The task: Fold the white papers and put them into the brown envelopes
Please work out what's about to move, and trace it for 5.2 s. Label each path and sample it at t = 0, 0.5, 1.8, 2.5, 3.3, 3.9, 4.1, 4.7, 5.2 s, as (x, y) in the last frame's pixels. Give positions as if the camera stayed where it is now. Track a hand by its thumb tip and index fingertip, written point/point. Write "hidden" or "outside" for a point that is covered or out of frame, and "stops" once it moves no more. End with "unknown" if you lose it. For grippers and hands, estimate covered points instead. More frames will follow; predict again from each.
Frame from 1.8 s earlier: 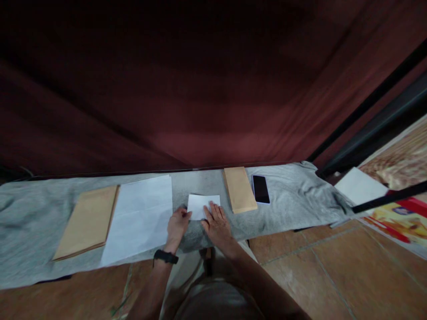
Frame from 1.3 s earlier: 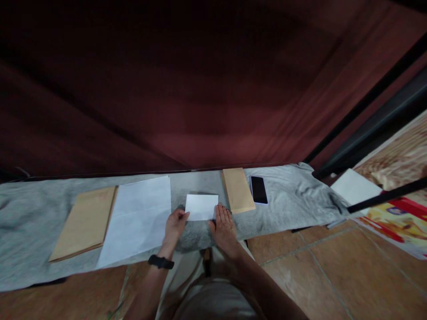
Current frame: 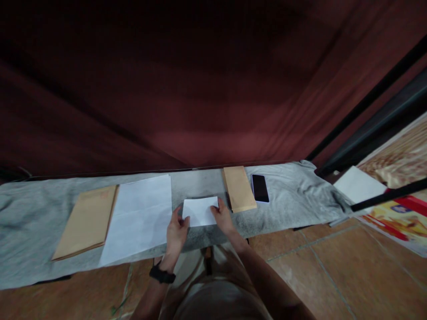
left hand: (187, 217)/(181, 208) (188, 218)/(185, 209) (201, 233)/(192, 216) (208, 222)/(210, 205) (197, 223)/(192, 209) (195, 224)/(190, 209) (195, 224)/(191, 209) (210, 237)/(212, 221) (204, 242)/(200, 224)
right hand: (212, 206)/(211, 199) (197, 226)/(195, 213) (216, 230)/(217, 214) (207, 217)/(206, 206) (217, 217)/(216, 205) (206, 236)/(204, 223) (214, 234)/(212, 220) (220, 233)/(219, 219) (221, 232)/(219, 218)

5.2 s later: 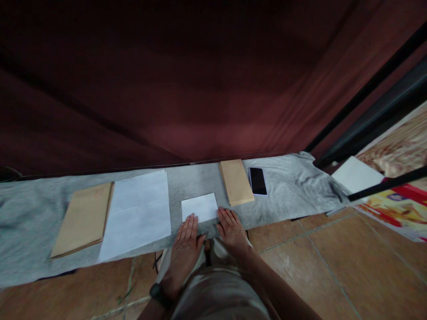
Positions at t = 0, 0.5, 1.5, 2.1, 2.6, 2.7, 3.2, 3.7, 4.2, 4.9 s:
folded white paper: (199, 209) (200, 209) (194, 201) (195, 211) (201, 211) (201, 210) (204, 208) stops
left hand: (202, 236)/(198, 218) (202, 237)/(200, 220) (182, 214)/(194, 211) (198, 221)/(194, 215) (200, 221)/(196, 218) (200, 222)/(195, 218) (194, 215)/(189, 210) (189, 209)/(189, 200) (202, 217)/(204, 204) (206, 238)/(198, 217)
right hand: (219, 226)/(217, 212) (216, 211)/(216, 205) (212, 211)/(204, 207) (217, 220)/(206, 214) (210, 216)/(210, 209) (211, 215)/(211, 211) (214, 211)/(216, 210) (219, 213)/(217, 202) (208, 220)/(203, 209) (216, 218)/(213, 207)

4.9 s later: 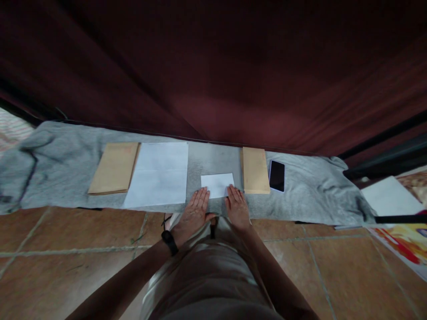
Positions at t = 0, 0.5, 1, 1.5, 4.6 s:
brown envelope: (115, 166) (115, 166) (115, 166) (115, 166) (100, 166)
left hand: (215, 214)/(211, 194) (212, 214)/(209, 194) (211, 199)/(213, 185) (213, 193)/(210, 179) (115, 181)/(100, 189)
right hand: (227, 199)/(227, 188) (211, 194)/(209, 184) (213, 195)/(210, 184) (213, 193)/(212, 181) (222, 192)/(224, 181)

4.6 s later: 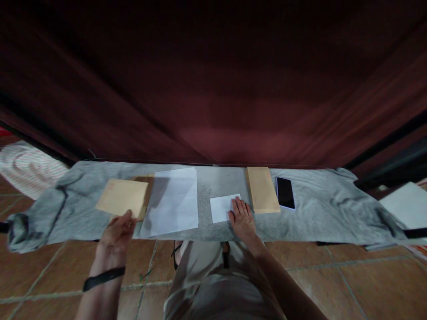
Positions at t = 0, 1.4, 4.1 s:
brown envelope: (123, 197) (211, 229) (219, 242)
left hand: (134, 211)/(121, 219) (217, 242)/(221, 218) (217, 252)/(229, 232)
right hand: (232, 213)/(233, 201) (232, 233)/(227, 231) (248, 242)/(242, 238)

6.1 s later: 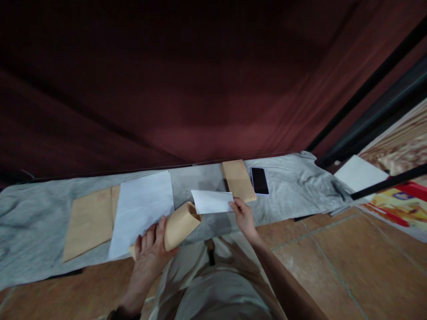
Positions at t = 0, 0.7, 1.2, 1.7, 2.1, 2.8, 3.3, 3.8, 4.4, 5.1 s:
folded white paper: (213, 202) (210, 212) (210, 217) (213, 213) (216, 210) (219, 209) hidden hidden hidden hidden
brown envelope: (167, 233) (168, 234) (177, 231) (186, 229) (188, 228) (190, 226) (197, 201) (198, 198) (198, 195) (196, 200)
left hand: (171, 244)/(162, 219) (173, 242)/(167, 218) (183, 241)/(177, 216) (192, 238)/(187, 214) (194, 237)/(190, 213) (196, 233)/(194, 210) (196, 221)/(185, 201) (214, 219)/(210, 218) (198, 216)/(196, 215) (203, 192)/(201, 182)
right hand: (231, 203)/(228, 206) (223, 211)/(226, 217) (216, 217)/(218, 224) (212, 222)/(209, 226) (216, 219)/(215, 220) (219, 217)/(220, 218) (223, 211)/(222, 211) (217, 210)/(217, 209) (223, 209)/(225, 204) (213, 218)/(207, 209)

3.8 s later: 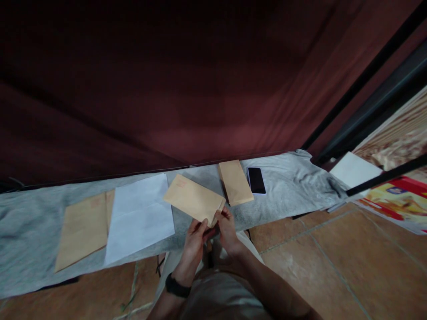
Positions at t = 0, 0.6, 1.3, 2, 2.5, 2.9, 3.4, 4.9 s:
left hand: (211, 221)/(207, 220) (195, 218)/(193, 217) (199, 193)/(198, 184) (204, 206)/(206, 194) (197, 225)/(201, 217) (194, 221)/(197, 216) (188, 225)/(193, 219) (203, 212)/(199, 210)
right hand: (214, 211)/(214, 211) (221, 210)/(223, 205) (210, 220)/(204, 211) (211, 220)/(205, 211) (211, 219)/(206, 214) (202, 232)/(196, 223) (213, 227)/(207, 217) (211, 208)/(207, 213)

